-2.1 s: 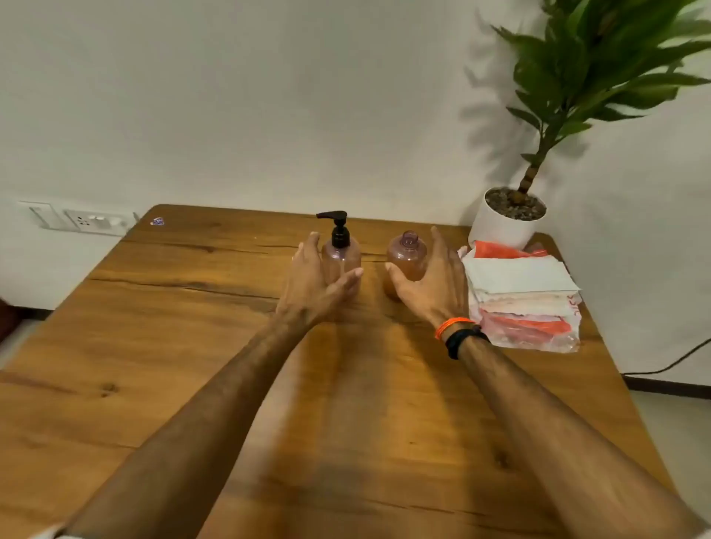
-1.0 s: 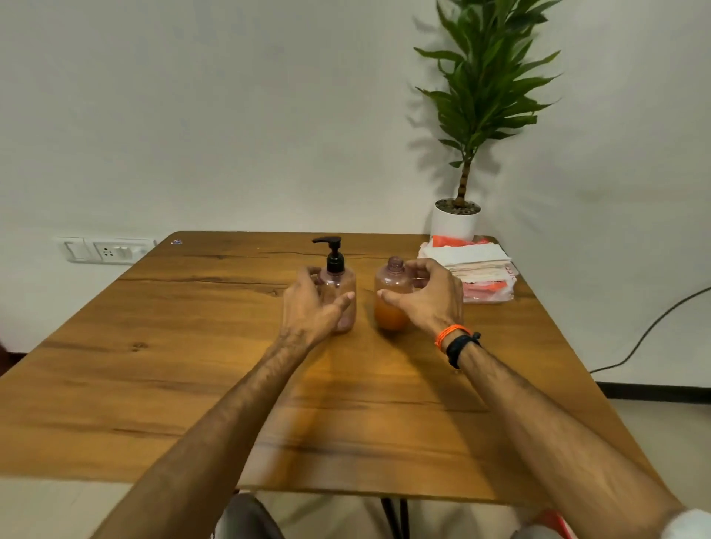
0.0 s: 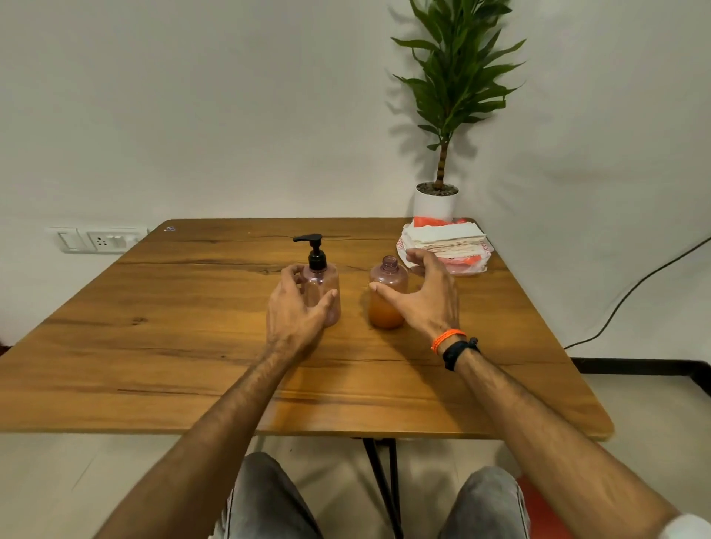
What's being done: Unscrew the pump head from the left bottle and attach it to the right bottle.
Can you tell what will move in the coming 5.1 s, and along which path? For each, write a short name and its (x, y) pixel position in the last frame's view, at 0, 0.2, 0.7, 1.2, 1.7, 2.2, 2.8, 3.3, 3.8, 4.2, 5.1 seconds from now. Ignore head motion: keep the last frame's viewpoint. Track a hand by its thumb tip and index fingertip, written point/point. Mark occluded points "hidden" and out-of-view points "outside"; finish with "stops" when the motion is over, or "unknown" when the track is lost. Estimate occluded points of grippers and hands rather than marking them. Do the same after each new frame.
black pump head with tube: (317, 258) (317, 258) (293, 260) stops
empty translucent purple bottle: (321, 295) (307, 297) (299, 298) stops
left hand: (337, 291)/(303, 264) (322, 291)/(287, 266) (316, 294)/(288, 277) (321, 310)/(292, 290) stops
right hand: (372, 283)/(406, 251) (358, 257)/(381, 229) (283, 270)/(301, 256) (281, 263)/(297, 258) (279, 264)/(294, 256) (289, 267)/(293, 250) (287, 263)/(292, 244) (281, 266)/(295, 249) stops

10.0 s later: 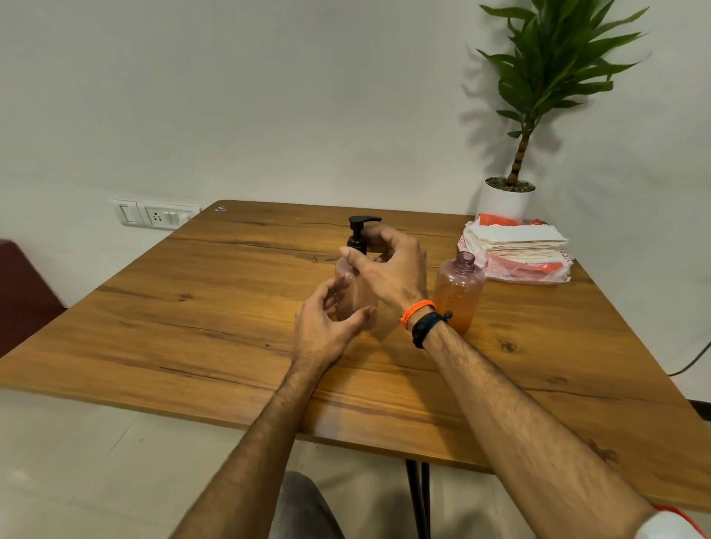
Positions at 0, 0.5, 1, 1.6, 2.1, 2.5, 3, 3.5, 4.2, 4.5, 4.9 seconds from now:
black pump head with tube: (357, 241) (361, 192) (405, 156) (481, 140) (511, 165) (488, 186) (470, 237) (470, 247) stops
left hand: (374, 311)/(348, 277) (376, 309)/(348, 277) (383, 307)/(339, 259) (413, 240)/(353, 190) (493, 303)/(438, 250) (489, 306)/(451, 264) (484, 306)/(447, 266) (481, 303)/(448, 270) (484, 305)/(452, 269) (481, 307)/(450, 270) (479, 308)/(447, 273)
right hand: (343, 245)/(356, 232) (346, 198)/(356, 182) (389, 160)/(401, 147) (464, 146)/(476, 135) (496, 168)/(508, 157) (474, 189)/(487, 178) (454, 243)/(469, 228) (451, 255)/(475, 241) (448, 260)/(468, 243) (457, 254)/(466, 241) (449, 258)/(467, 240)

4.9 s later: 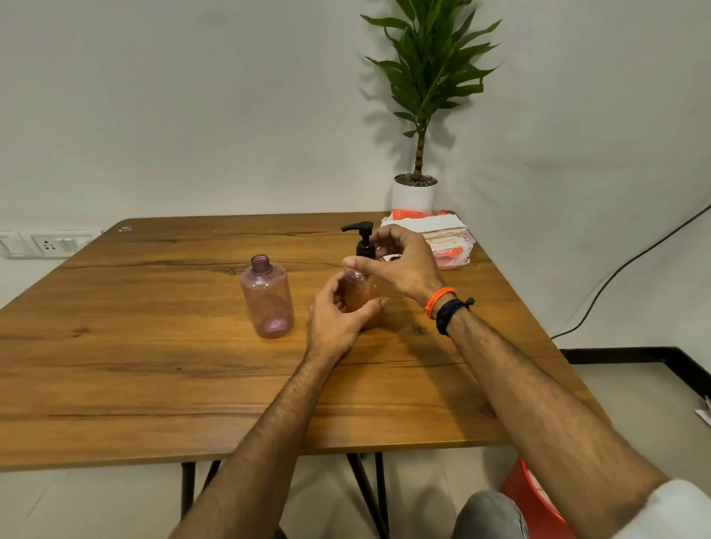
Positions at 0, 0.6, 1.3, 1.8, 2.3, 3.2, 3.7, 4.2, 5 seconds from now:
left hand: (385, 300)/(357, 271) (385, 302)/(359, 271) (384, 303)/(357, 273) (384, 303)/(356, 272) (385, 304)/(355, 273) (385, 304)/(356, 274) (386, 303)/(355, 275) (384, 302)/(354, 276) (365, 303)/(335, 273)
right hand: (348, 257)/(366, 238) (356, 254)/(364, 241) (351, 257)/(368, 243) (353, 256)/(366, 244) (354, 259)/(365, 240) (353, 257)/(362, 242) (347, 259)/(365, 245) (344, 253)/(364, 241) (366, 297)/(380, 265)

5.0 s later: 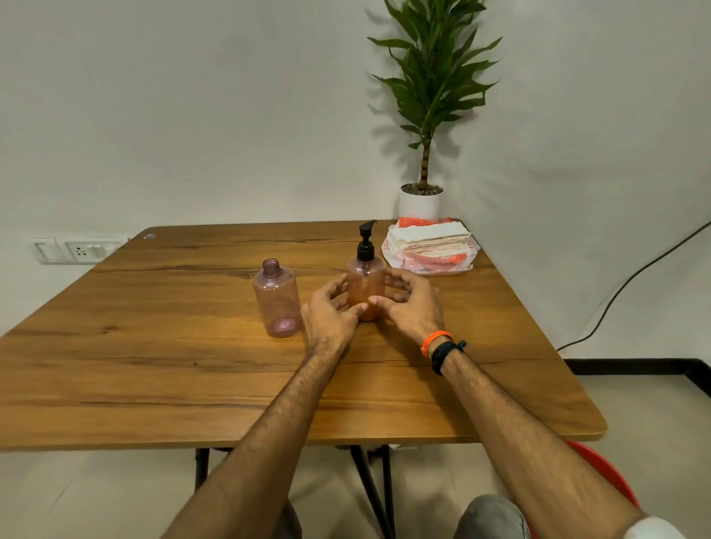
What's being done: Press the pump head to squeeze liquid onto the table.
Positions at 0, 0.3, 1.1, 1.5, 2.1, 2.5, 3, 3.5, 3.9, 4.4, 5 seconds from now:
black pump head with tube: (366, 249) (362, 237) (361, 237) (361, 237) (361, 237) (361, 237) (361, 237) (361, 238) (352, 248) (353, 253) (352, 253)
empty translucent purple bottle: (278, 301) (278, 301) (278, 301) (303, 295) (480, 281) (478, 289) stops
purple bottle with orange liquid: (366, 288) (362, 274) (362, 274) (362, 274) (362, 274) (362, 274) (362, 274) (360, 275) (354, 286) (355, 293) (353, 292)
left hand: (368, 306)/(341, 277) (364, 294)/(338, 266) (247, 340)/(225, 323) (268, 329)/(248, 310) (426, 320)/(414, 300) (425, 322)/(412, 302) (369, 310)/(356, 290) (326, 314)/(314, 300) (327, 320)/(315, 303) (326, 321)/(313, 303) (299, 322)/(287, 307)
right hand: (369, 300)/(384, 270) (365, 287)/(380, 260) (262, 306)/(295, 269) (277, 298)/(308, 264) (455, 278)/(491, 255) (455, 284)/(501, 263) (404, 274)/(420, 260) (338, 262)/(377, 244) (330, 277)/(346, 253) (341, 286)/(355, 220) (339, 286)/(344, 225)

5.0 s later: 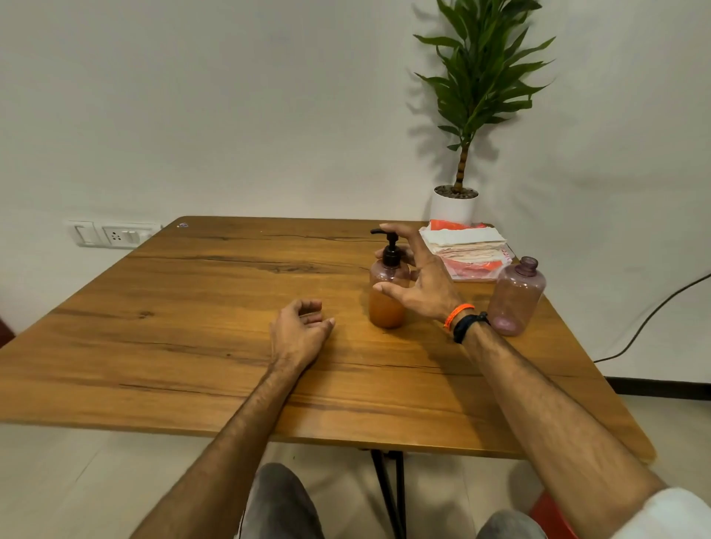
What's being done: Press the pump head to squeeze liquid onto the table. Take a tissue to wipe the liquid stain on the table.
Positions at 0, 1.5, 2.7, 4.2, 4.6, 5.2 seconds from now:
purple bottle with orange liquid: (389, 293) (401, 300) (401, 302) (395, 299) stops
left hand: (332, 320)/(320, 304) (311, 322)/(300, 306) (308, 321)/(296, 308) (311, 322)/(299, 308) (313, 322)/(303, 308) (353, 285)/(340, 271)
right hand: (375, 287)/(385, 225) (382, 306)/(385, 229) (380, 306)/(386, 233) (377, 310)/(404, 237) (376, 307)/(403, 256) (460, 250)/(456, 227)

